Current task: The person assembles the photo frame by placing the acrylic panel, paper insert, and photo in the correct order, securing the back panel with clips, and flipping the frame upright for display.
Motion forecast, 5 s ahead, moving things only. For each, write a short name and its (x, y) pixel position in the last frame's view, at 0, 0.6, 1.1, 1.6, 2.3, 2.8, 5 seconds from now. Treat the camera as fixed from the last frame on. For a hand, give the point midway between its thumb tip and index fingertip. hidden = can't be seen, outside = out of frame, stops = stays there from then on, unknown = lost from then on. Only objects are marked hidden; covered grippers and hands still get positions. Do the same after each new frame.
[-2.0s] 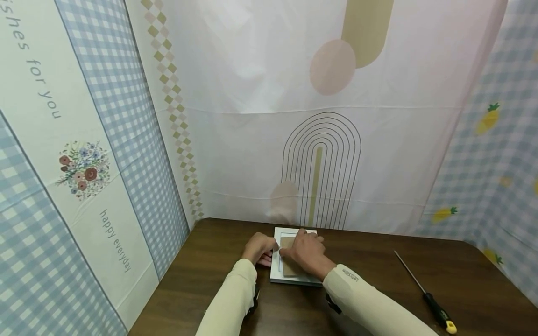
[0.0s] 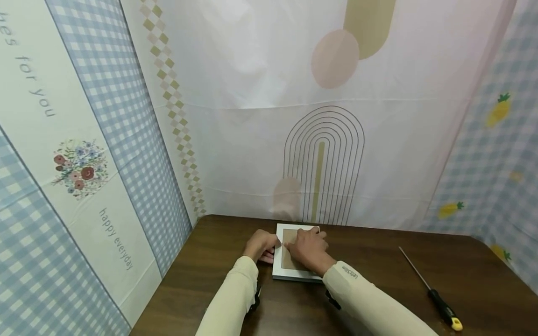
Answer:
left hand: (277, 247) (279, 246) (281, 245) (280, 247) (279, 237) (284, 237) (312, 244)
right hand: (295, 239) (299, 242) (314, 239) (340, 239) (361, 242) (385, 247) (399, 252)

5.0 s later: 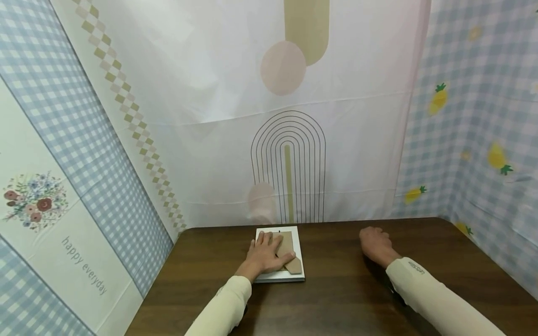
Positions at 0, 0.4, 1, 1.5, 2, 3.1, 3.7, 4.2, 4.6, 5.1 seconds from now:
long screwdriver with black and yellow handle: hidden hidden hidden (355, 242) (342, 237) (333, 237) (331, 235) (330, 229) (325, 223) (320, 220)
right hand: (371, 240) (369, 239) (343, 235) (317, 239) (306, 241) (297, 240) stops

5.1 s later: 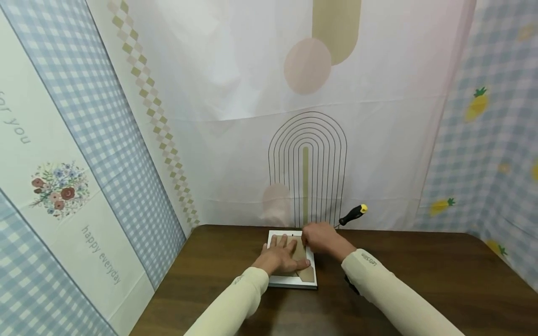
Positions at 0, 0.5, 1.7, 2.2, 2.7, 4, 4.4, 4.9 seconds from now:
long screwdriver with black and yellow handle: (336, 227) (329, 224) (322, 225) (323, 226) (322, 226) (328, 228) (333, 228) (335, 229)
left hand: (304, 249) (304, 249) (304, 250) (304, 249) (300, 248) (287, 251) (286, 250) (276, 240)

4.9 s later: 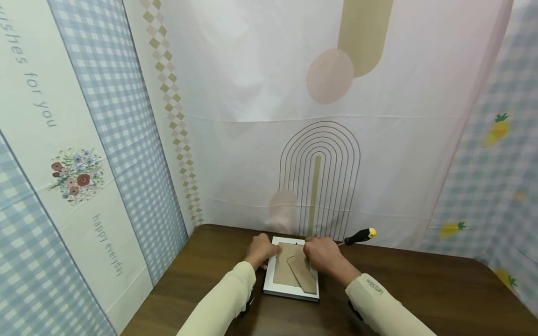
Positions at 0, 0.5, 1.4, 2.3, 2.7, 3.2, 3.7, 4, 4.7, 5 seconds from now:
right hand: (315, 256) (313, 256) (308, 250) (302, 243) (301, 245) (302, 246) (302, 247) stops

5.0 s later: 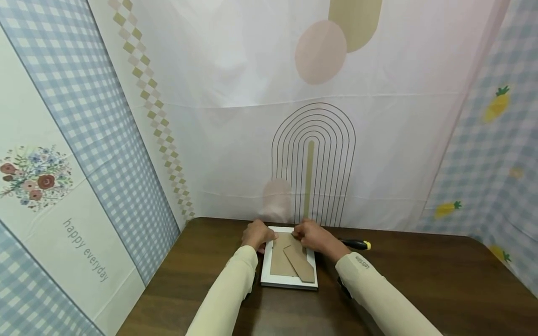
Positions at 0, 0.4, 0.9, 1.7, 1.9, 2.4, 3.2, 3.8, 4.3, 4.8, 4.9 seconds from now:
long screwdriver with black and yellow handle: (333, 241) (333, 242) (332, 243) (333, 244) (333, 244) (334, 238) (323, 246) (317, 245) stops
right hand: (302, 237) (301, 240) (300, 242) (300, 241) (300, 239) (299, 236) (284, 247) (280, 244) stops

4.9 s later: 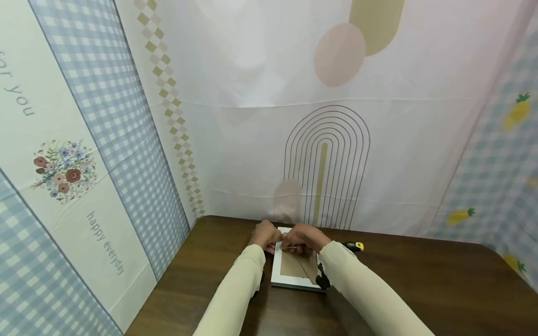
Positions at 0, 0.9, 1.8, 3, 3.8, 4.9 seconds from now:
long screwdriver with black and yellow handle: (324, 245) (324, 244) (326, 245) (336, 257) (345, 260) (352, 270)
right hand: (287, 247) (289, 245) (290, 248) (297, 249) (303, 254) (309, 267)

